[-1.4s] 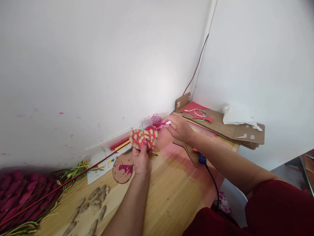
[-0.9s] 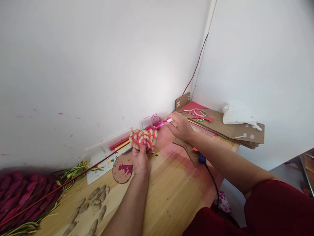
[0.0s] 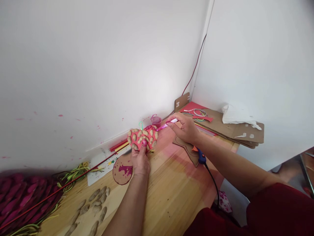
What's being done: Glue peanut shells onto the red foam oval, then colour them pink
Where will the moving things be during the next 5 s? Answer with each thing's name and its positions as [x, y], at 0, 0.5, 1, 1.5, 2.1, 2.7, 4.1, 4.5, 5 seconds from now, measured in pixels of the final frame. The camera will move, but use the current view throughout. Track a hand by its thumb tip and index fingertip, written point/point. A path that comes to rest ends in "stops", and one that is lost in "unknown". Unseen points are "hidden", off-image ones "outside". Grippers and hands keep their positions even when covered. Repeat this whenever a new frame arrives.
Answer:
pink-stained white brush: [168, 124] [170, 130] [172, 131] [172, 137] [173, 131] [173, 132] [174, 132] [173, 133] [174, 130]
left hand: [145, 140]/[140, 137] [145, 141]/[138, 138] [143, 141]/[132, 136] [148, 141]/[134, 136] [148, 141]/[134, 135] [148, 141]/[134, 135] [146, 141]/[136, 136] stops
right hand: [168, 123]/[168, 123] [171, 128]/[170, 129] [173, 130]/[172, 130] [173, 135]/[173, 136] [175, 130]/[174, 132] [173, 131]/[173, 132] [176, 130]/[175, 131] stops

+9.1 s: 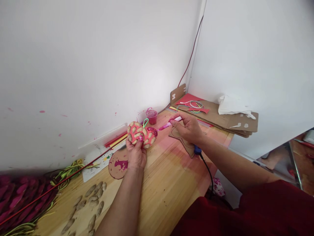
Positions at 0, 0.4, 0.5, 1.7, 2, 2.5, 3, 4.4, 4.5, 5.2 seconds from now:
pink-stained white brush: [170, 123] [169, 122] [167, 124] [153, 110] [154, 110] [163, 126] [161, 131] stops
left hand: [143, 136]/[133, 132] [144, 135]/[133, 132] [143, 136]/[133, 132] [143, 136]/[133, 130] [143, 135]/[134, 130] [145, 135]/[137, 130] [146, 135]/[137, 128] [148, 136]/[141, 131] stops
right hand: [171, 121]/[170, 122] [170, 120]/[169, 122] [169, 121]/[169, 123] [150, 112]/[152, 108] [153, 109]/[153, 110] [163, 124]/[162, 125] [159, 131]/[160, 131] [160, 131]/[161, 131] [160, 130]/[161, 131] [158, 135]/[159, 135]

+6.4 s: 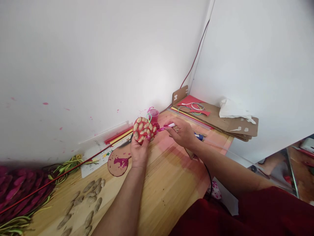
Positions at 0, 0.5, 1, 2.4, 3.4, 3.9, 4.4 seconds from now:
pink-stained white brush: [166, 127] [166, 127] [165, 128] [164, 130] [162, 138] [161, 139] [161, 140]
right hand: [165, 127]/[165, 127] [165, 127]/[165, 127] [164, 127]/[164, 128] [162, 130]/[163, 130] [160, 139]/[161, 138] [160, 142]/[161, 141] [159, 142]/[160, 142]

